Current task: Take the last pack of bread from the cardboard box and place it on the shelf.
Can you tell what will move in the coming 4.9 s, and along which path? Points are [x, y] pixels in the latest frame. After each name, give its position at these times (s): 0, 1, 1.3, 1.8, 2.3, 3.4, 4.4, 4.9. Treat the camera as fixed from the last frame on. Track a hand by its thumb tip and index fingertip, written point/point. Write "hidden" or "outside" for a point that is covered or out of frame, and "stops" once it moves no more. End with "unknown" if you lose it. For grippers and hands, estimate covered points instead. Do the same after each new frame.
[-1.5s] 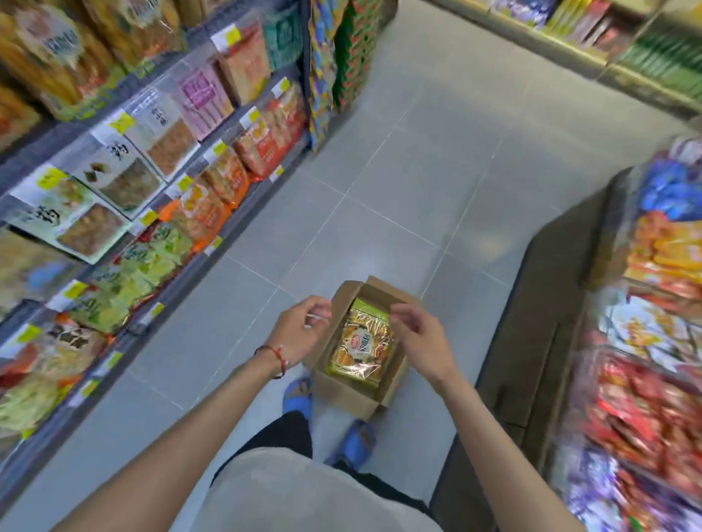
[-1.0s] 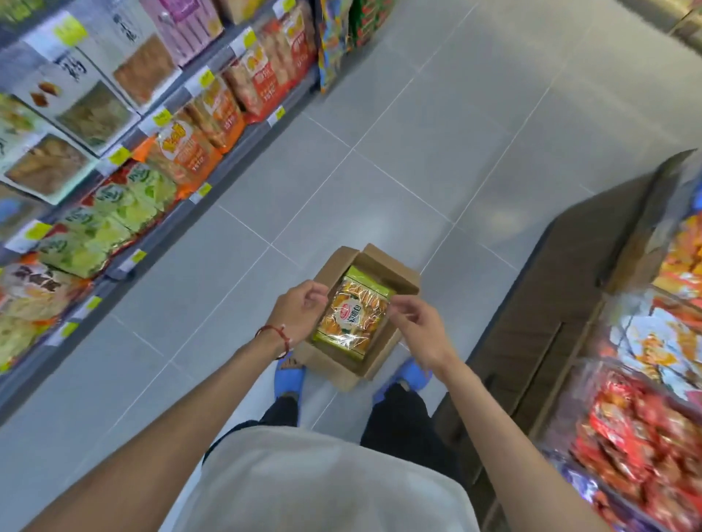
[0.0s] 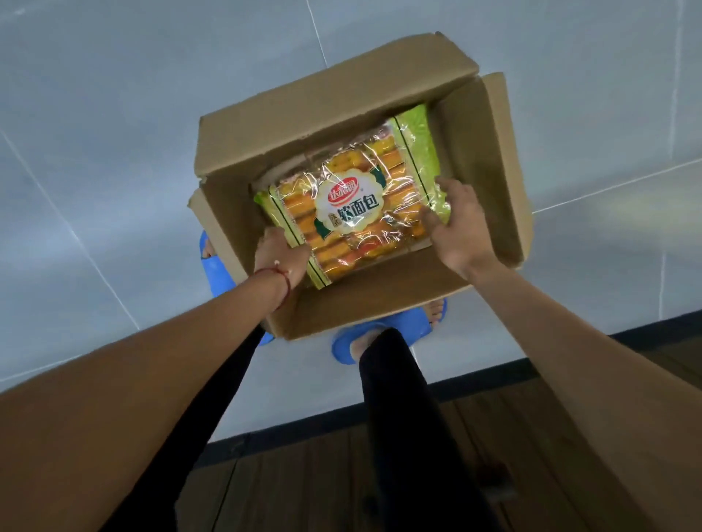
large green-edged bread pack: [351, 200] [307, 248] hidden hidden hidden hidden hidden hidden
left hand: [310, 246]/[281, 231] [203, 251]/[178, 233] unknown
right hand: [422, 209]/[437, 180] [423, 275]/[484, 207] unknown

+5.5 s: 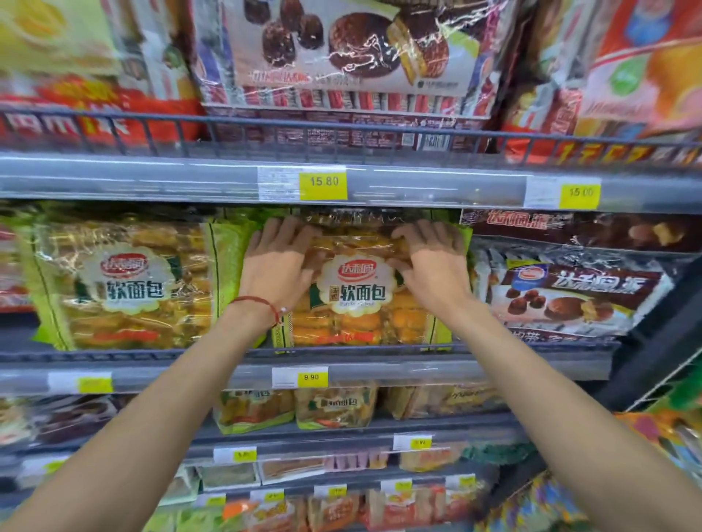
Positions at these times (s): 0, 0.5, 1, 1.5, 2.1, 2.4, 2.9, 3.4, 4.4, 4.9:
large green-edged bread pack: [356, 285] [357, 285] [360, 283] [358, 283] [361, 284] [361, 284] [361, 284] [361, 284] [361, 284] [375, 279]
large green-edged bread pack: [132, 283] [132, 283] [132, 283] [132, 283] [132, 283] [139, 279] [135, 280] [134, 283] [130, 279] [157, 278]
left hand: [317, 253]/[313, 235] [303, 276]/[281, 237] [296, 281]/[269, 265] [297, 294]/[279, 299] [114, 269]/[123, 249] [105, 242]/[109, 209] [96, 224]/[98, 227] [66, 265]/[17, 247] [154, 285]/[97, 275] [208, 262]/[130, 247]
right hand: [394, 262]/[400, 237] [443, 275]/[466, 247] [437, 291]/[445, 276] [431, 315]/[458, 295] [189, 286]/[191, 261] [170, 251]/[169, 214] [177, 234]/[206, 231] [198, 286]/[250, 258] [304, 297]/[315, 280] [325, 262]/[386, 250]

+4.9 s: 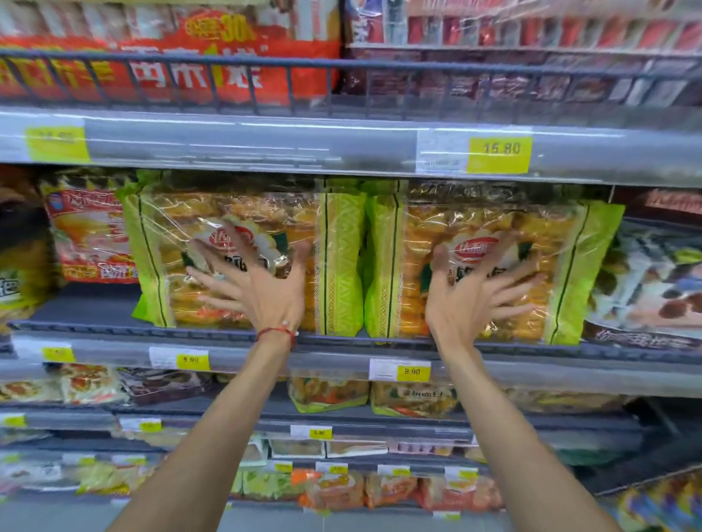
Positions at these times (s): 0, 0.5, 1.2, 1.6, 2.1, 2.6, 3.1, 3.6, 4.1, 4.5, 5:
large green-edged bread pack: [483, 267] [481, 264] [461, 251] [461, 251] hidden hidden hidden hidden hidden hidden hidden
large green-edged bread pack: [244, 255] [242, 252] [222, 236] [222, 236] hidden hidden hidden hidden hidden hidden hidden
small bread bag with green trim: [412, 398] [412, 398] [412, 398] [412, 398] [424, 382] [424, 386] [424, 382] [425, 388] stops
small bread bag with green trim: [329, 393] [329, 393] [329, 393] [329, 393] [329, 393] [329, 393] [329, 393] [329, 393] [330, 359] [333, 362] [337, 354]
left hand: [310, 243]/[230, 223] [313, 238]/[231, 223] [364, 400]/[363, 390] [382, 414]/[372, 396] [394, 375]/[385, 370] [389, 370]/[383, 381] [396, 396]/[376, 370] [360, 410]/[348, 389] [295, 360]/[282, 349] [282, 357]/[285, 358] [287, 374]/[285, 357]
right hand: [438, 246]/[513, 235] [441, 240]/[510, 234] [456, 410]/[448, 397] [457, 427]/[463, 408] [463, 382]/[466, 373] [467, 381]/[461, 389] [444, 397]/[458, 376] [417, 442]/[425, 423] [340, 367]/[363, 349] [366, 363]/[365, 363] [350, 374]/[370, 362]

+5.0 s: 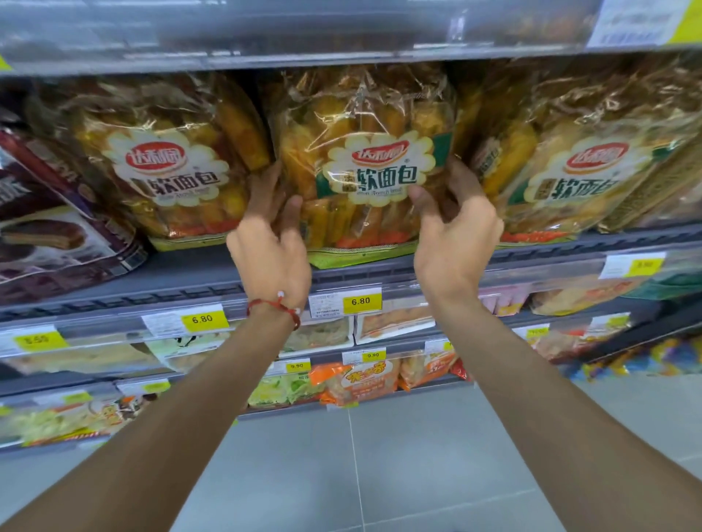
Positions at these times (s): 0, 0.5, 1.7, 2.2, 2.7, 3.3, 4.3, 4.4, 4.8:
small bread bag with green trim: [587, 165] [587, 165] hidden hidden [547, 173] stops
small bread bag with gold trim: [165, 165] [165, 165] [165, 165] [165, 165] [165, 165] [165, 165] [190, 150] [191, 149] [198, 153]
left hand: [289, 195]/[276, 163] [315, 214]/[291, 173] unknown
right hand: [417, 176]/[447, 153] [409, 207]/[438, 184] unknown

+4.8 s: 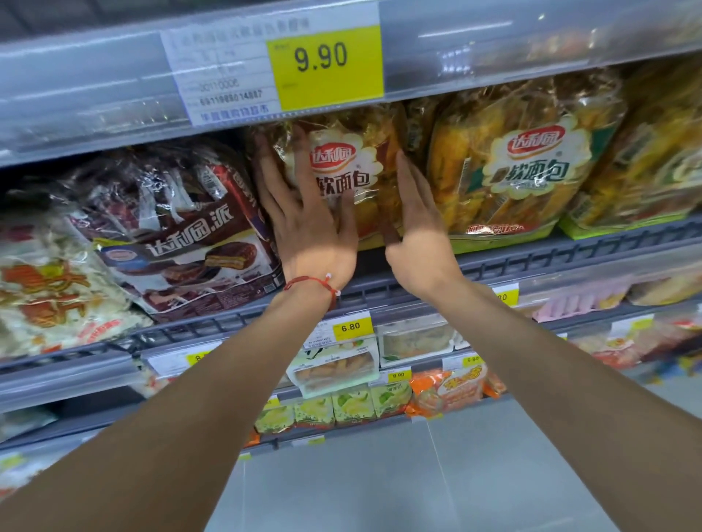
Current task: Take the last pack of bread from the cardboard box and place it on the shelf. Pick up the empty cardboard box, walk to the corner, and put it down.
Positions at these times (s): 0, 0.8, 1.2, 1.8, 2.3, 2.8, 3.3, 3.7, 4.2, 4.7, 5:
small bread bag with gold trim: [338, 173] [346, 199] [346, 199] [346, 199] hidden hidden hidden hidden hidden hidden hidden
left hand: [349, 190]/[295, 139] [279, 405]/[297, 354] outside unknown
right hand: [392, 232]/[405, 152] [367, 412]/[350, 365] outside unknown

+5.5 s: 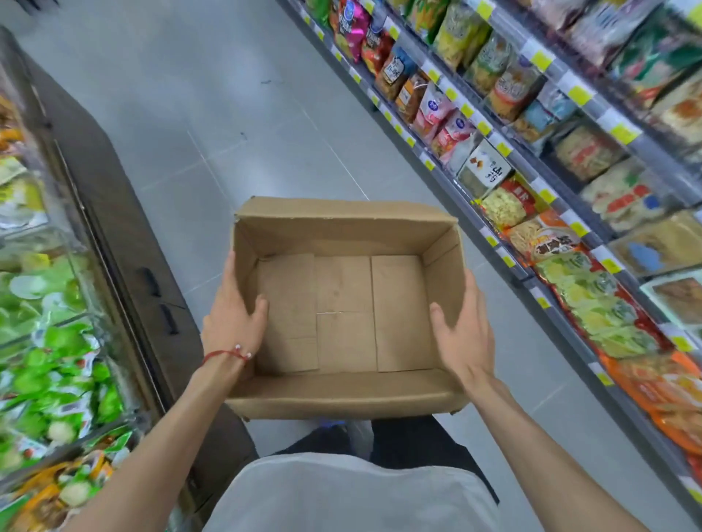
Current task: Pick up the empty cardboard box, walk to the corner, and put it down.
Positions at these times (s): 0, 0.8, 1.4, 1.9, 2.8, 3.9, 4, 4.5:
open cardboard box: [346, 309] [280, 118] [187, 8] outside outside outside outside outside
left hand: [262, 297]/[229, 248] [201, 86]/[152, 47] outside outside outside outside outside outside
right hand: [438, 303]/[471, 268] [336, 51]/[345, 13] outside outside outside outside outside outside

